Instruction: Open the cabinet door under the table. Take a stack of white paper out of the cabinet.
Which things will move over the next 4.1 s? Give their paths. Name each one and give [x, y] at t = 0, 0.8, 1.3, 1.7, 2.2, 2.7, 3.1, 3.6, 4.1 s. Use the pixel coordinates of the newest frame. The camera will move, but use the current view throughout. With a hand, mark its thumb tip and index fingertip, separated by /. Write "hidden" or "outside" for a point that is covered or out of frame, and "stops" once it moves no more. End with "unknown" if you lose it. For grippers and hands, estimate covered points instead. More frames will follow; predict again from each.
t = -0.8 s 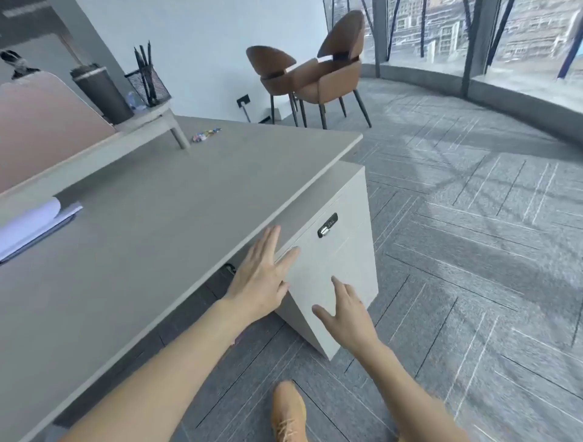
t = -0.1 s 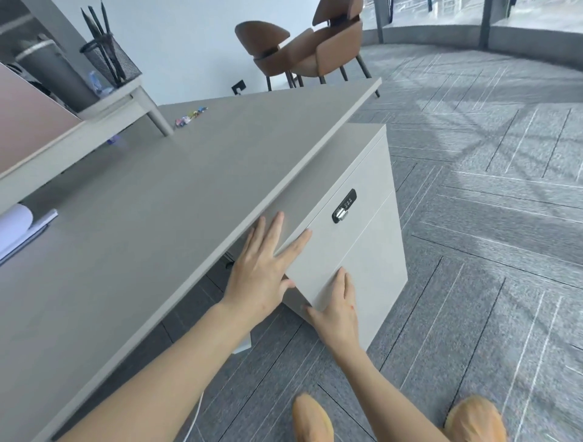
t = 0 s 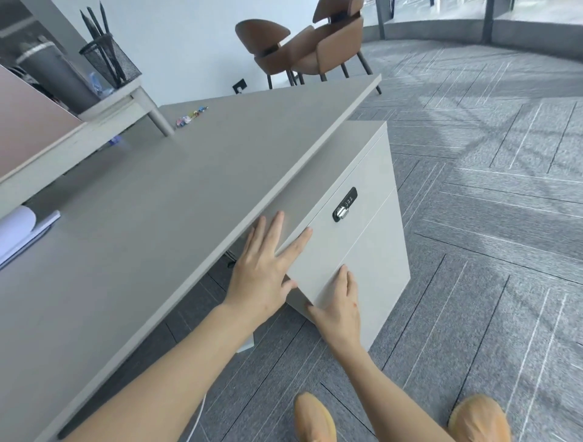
light grey cabinet door: [367, 267] [426, 283] [468, 271] [466, 265] [474, 247] [485, 243] stops
left hand: [292, 285]/[303, 228] [310, 291]/[308, 224] [318, 288]/[305, 224] [318, 276]/[305, 237] [310, 273]/[300, 239] [368, 289]/[364, 271] [367, 298]/[355, 297] [357, 308]/[347, 318] [361, 318]/[350, 328]
right hand: [304, 304]/[345, 266] [431, 339]/[430, 286] [549, 292]/[536, 261] [523, 270]/[535, 232] [495, 235]/[517, 194] [423, 275]/[428, 261] [390, 281]/[391, 269] [366, 281]/[372, 273] [374, 282]/[378, 279]

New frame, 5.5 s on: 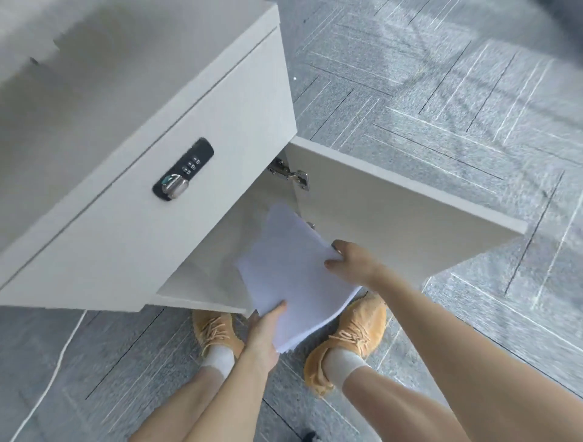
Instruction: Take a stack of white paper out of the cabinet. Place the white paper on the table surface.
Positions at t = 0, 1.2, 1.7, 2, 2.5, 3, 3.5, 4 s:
stack of white paper: [296, 276] hidden hidden hidden hidden hidden hidden outside

